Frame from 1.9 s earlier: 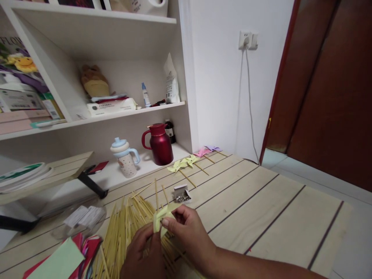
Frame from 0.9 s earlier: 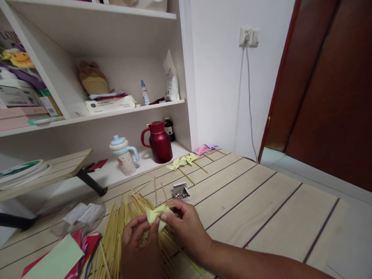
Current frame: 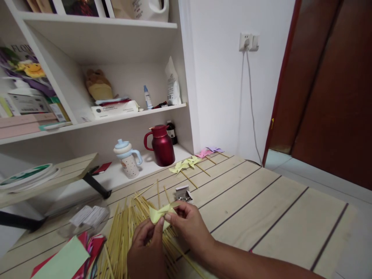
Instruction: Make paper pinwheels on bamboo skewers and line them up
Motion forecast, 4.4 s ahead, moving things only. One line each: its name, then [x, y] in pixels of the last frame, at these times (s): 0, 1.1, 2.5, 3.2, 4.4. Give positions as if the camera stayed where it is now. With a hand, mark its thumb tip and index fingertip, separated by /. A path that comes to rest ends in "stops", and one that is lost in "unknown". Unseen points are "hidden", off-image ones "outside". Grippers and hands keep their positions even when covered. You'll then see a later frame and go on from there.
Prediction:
yellow paper pinwheel: [162, 215] [166, 213] [165, 213] [161, 214] [172, 211]
left hand: [162, 220]/[160, 224] [164, 221]/[162, 224] [169, 218]/[166, 227] [164, 219]/[160, 228] unknown
right hand: [165, 217]/[166, 216] [169, 215]/[169, 215] [170, 210]/[169, 202] [168, 219]/[171, 206] [171, 212]/[174, 210]

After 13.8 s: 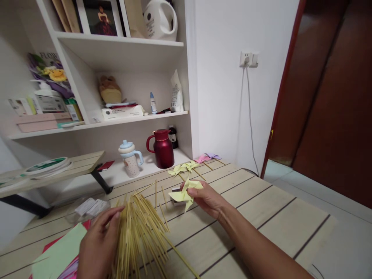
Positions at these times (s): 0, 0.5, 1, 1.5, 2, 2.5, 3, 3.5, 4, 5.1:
yellow paper pinwheel: [186, 194] [184, 199] [183, 199] [184, 199] [183, 199] [182, 200] [176, 214] [178, 217] stops
bamboo skewer: hidden hidden hidden hidden [140, 216] [134, 218] [139, 214] [143, 216] [146, 218] [144, 225]
left hand: [121, 215]/[124, 210] [106, 253]/[111, 254] [127, 235]/[131, 237] [138, 225]/[130, 227] [134, 220]/[135, 227] [134, 211]/[133, 218] [144, 204]/[149, 206] unknown
right hand: [188, 193]/[184, 190] [185, 200]/[180, 193] [185, 199]/[184, 196] [186, 199]/[181, 194] [186, 198]/[182, 193] [184, 200]/[181, 196] [179, 216]/[174, 204] [179, 223]/[174, 211] [182, 221]/[175, 211] [183, 219]/[179, 211]

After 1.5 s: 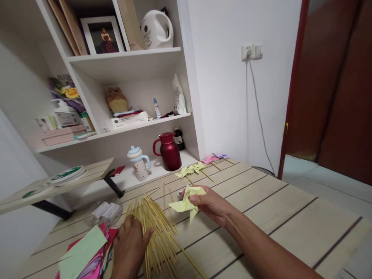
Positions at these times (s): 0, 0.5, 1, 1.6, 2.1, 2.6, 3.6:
yellow paper pinwheel: [188, 202] [188, 202] [186, 203] [181, 217] [183, 220] stops
bamboo skewer: hidden [150, 219] [143, 220] [146, 217] [150, 219] [153, 221] [151, 227]
left hand: [147, 227]/[141, 230] [144, 223]/[145, 229] [143, 214]/[142, 221] [150, 208]/[156, 209] unknown
right hand: [189, 202]/[186, 197] [189, 201]/[186, 196] [188, 203]/[185, 199] [183, 219]/[179, 207] [183, 226]/[178, 214] [185, 224]/[179, 214] [186, 222]/[183, 214]

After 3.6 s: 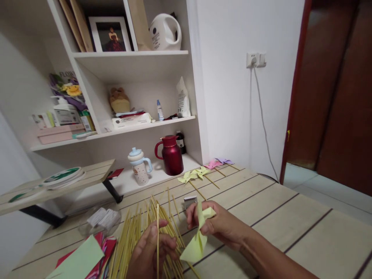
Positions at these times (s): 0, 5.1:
yellow paper pinwheel: [199, 232] [203, 198]
left hand: [156, 222]/[164, 223] outside
right hand: [201, 236]/[195, 225] [205, 195]/[201, 193]

